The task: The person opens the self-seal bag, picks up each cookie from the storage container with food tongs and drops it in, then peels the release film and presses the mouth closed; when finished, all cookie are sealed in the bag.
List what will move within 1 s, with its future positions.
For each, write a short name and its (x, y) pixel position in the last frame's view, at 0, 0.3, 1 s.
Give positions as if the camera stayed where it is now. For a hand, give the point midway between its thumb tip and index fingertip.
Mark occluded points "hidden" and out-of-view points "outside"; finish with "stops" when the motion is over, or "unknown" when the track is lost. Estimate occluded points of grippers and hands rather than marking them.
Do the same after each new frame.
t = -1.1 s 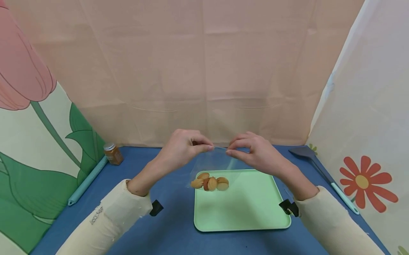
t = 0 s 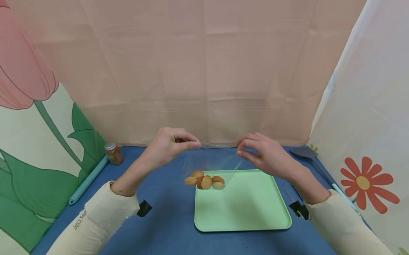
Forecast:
left hand: (196, 146) (192, 145) (180, 147)
right hand: (235, 156) (234, 155) (227, 148)

